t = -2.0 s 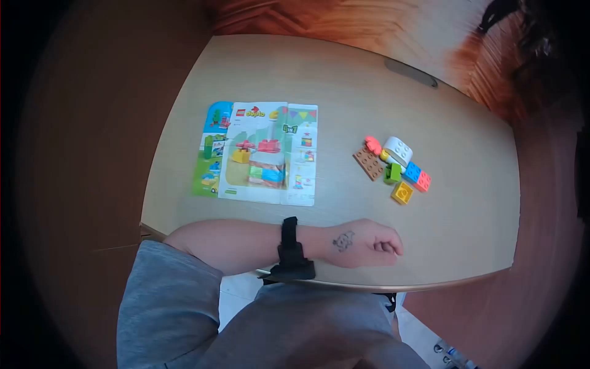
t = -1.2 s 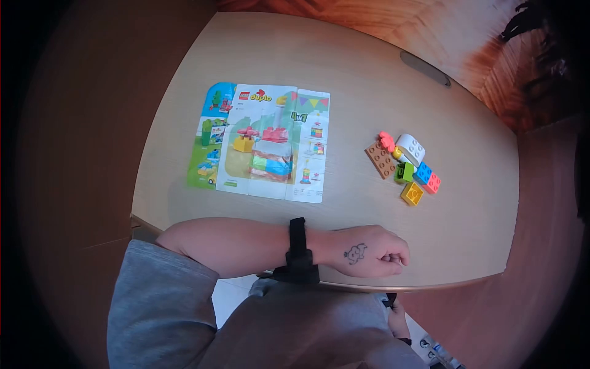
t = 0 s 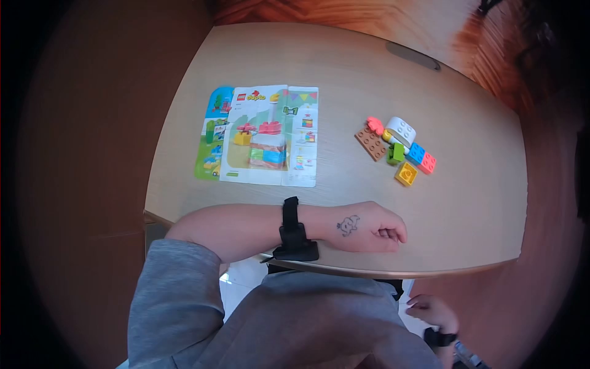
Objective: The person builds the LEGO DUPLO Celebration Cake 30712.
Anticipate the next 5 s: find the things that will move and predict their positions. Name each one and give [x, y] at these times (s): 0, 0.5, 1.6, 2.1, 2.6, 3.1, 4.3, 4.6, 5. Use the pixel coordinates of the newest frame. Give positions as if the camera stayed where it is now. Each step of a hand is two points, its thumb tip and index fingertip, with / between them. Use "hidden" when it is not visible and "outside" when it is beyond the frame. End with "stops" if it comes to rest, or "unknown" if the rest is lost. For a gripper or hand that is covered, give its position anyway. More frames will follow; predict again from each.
brown 2x4 plate: [372, 144] hidden [382, 159] [386, 174] [388, 169] [388, 171] [391, 171] [396, 169] [400, 167]
lime green 2x2 brick: [395, 154] [395, 154] [395, 154] [395, 154] [395, 154] [395, 154] [380, 169] [385, 169] [385, 168]
blue 2x2 brick: [416, 153] [416, 153] [416, 153] [433, 148] [425, 152] [427, 144] [427, 144] [427, 144] [424, 153]
left hand: [395, 246]/[400, 240] [423, 152]/[416, 159] [370, 161]/[374, 153] [375, 177]/[376, 170] [374, 174]/[375, 165] [378, 177]/[382, 159] [380, 179]/[392, 148] [384, 174]/[383, 169] [382, 172]/[383, 167]
right hand: [408, 311]/[410, 305] [455, 131]/[449, 131] [441, 151]/[440, 142] [430, 154]/[434, 139] [427, 158]/[430, 140] [402, 159]/[407, 139] [431, 153]/[427, 142] [451, 143]/[450, 133] [433, 161]/[430, 148]

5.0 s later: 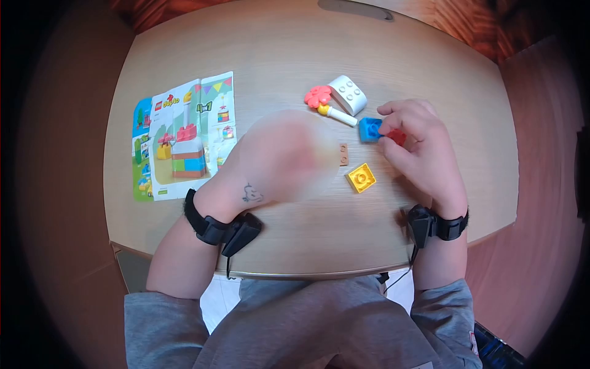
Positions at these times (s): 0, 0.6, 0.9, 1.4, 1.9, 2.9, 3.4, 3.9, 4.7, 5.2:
lime green 2x2 brick: [324, 155] [323, 154] [317, 152] [315, 156] [313, 159] [316, 155] stops
blue 2x2 brick: [371, 130] [368, 149] [368, 148] [336, 158] [340, 153] [337, 151] [354, 146] [344, 153] stops
left hand: [317, 164]/[316, 157] [316, 163]/[315, 155] [321, 166]/[325, 141] [326, 184]/[330, 147] [322, 178]/[322, 152] [318, 161]/[326, 127] [315, 165]/[322, 128] [307, 166]/[314, 138] [309, 166]/[316, 140] [311, 161]/[316, 142]
right hand: [389, 136]/[382, 120] [369, 152]/[360, 131] [362, 158]/[357, 129] [343, 172]/[339, 131] [346, 171]/[342, 125] [344, 172]/[334, 131] [363, 160]/[351, 128] [352, 163]/[339, 136] stops

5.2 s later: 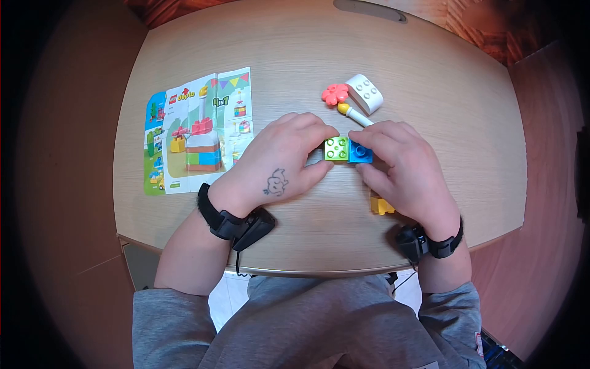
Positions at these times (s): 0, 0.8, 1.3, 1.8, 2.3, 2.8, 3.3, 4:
blue 2x2 brick: [360, 150] [368, 150] [363, 150] [360, 147] [360, 143] [398, 129] [390, 130] [359, 147]
right hand: [369, 160]/[356, 135] [377, 158]/[367, 136] [355, 165]/[361, 133] [354, 165]/[357, 134] [355, 159]/[361, 130] [391, 153]/[384, 104] [387, 148]/[382, 102] [360, 162]/[361, 140]

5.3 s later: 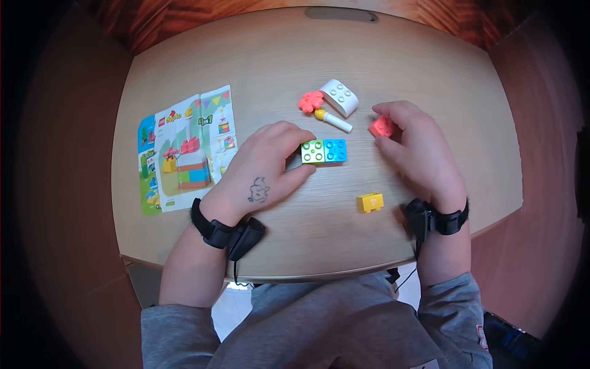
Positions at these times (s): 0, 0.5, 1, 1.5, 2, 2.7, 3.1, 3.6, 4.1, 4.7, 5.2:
lime green 2x2 brick: [313, 151] [312, 151] [311, 153] [312, 152] [312, 153] [288, 119] [300, 126] [317, 156] [317, 156] [317, 156] hidden
blue 2x2 brick: [336, 150] [335, 150] [334, 152] [336, 151] [335, 151] [316, 103] [325, 112] [339, 150] [339, 150] [339, 150] hidden
coral 2x2 brick: [381, 127] [379, 129] [376, 131] [374, 127] [377, 104] stops
white rounded brick: [339, 97] [339, 97] [339, 97] [339, 97] [339, 97] [339, 97] [340, 95] [353, 103] [321, 154] [378, 156] [356, 166]
brown 2x4 plate: hidden hidden hidden hidden hidden hidden hidden [346, 117] [297, 158] [306, 141] [327, 148]
left hand: [309, 165]/[310, 139] [309, 165]/[310, 139] [308, 166]/[310, 142] [309, 166]/[311, 141] [309, 166]/[311, 140] [297, 137]/[287, 106] [303, 140]/[291, 105] [317, 168]/[316, 126] [324, 180]/[320, 133] [308, 151]/[306, 124] [319, 169]/[318, 133]
right hand: [381, 134]/[378, 110] [373, 139]/[376, 110] [375, 136]/[373, 116] [375, 132]/[376, 110] [390, 113]/[396, 99] [428, 84]/[425, 79] [357, 111]/[356, 87] [367, 119]/[363, 88] [331, 174]/[321, 140] [383, 166]/[380, 141] [341, 165]/[337, 135]

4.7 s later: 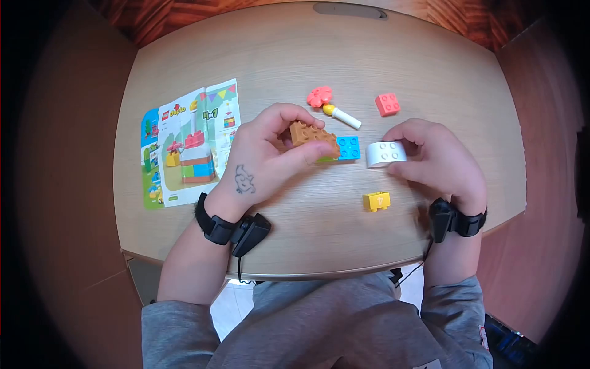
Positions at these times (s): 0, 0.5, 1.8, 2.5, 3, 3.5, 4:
lime green 2x2 brick: [326, 157] hidden hidden [313, 169] stops
blue 2x2 brick: [348, 148] hidden hidden [334, 168] stops
white rounded brick: [386, 154] [368, 168] stops
brown 2x4 plate: [314, 137] [336, 145] hidden [330, 156] stops
left hand: [316, 148]/[314, 120] [327, 166]/[327, 129] [327, 161]/[327, 130] [327, 172]/[331, 135] [328, 170]/[331, 134] [327, 171]/[330, 136] [322, 174]/[326, 138]
right hand: [391, 164]/[388, 139] [350, 163]/[346, 132] [354, 159]/[351, 136] [344, 169]/[339, 140] stops

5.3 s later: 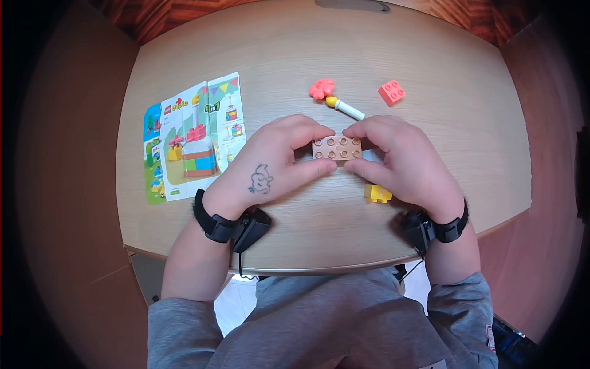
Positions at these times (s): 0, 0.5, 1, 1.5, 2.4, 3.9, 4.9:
white rounded brick: [370, 162] [370, 162] [370, 162] [370, 162] [370, 162] [370, 162] [339, 142]
brown 2x4 plate: [336, 149] [338, 150] [336, 145] [335, 141] [346, 156] [332, 139] [327, 145]
left hand: [329, 165]/[330, 133] [331, 165]/[327, 140] [331, 164]/[329, 133] [325, 158]/[322, 114] [333, 173]/[337, 141] [321, 153]/[321, 117] [325, 159]/[330, 107]
right hand: [353, 163]/[351, 137] [350, 164]/[348, 139] [364, 143]/[362, 121] [401, 100]/[402, 88] [379, 122]/[379, 116] [389, 128]/[380, 122] [356, 158]/[346, 127]

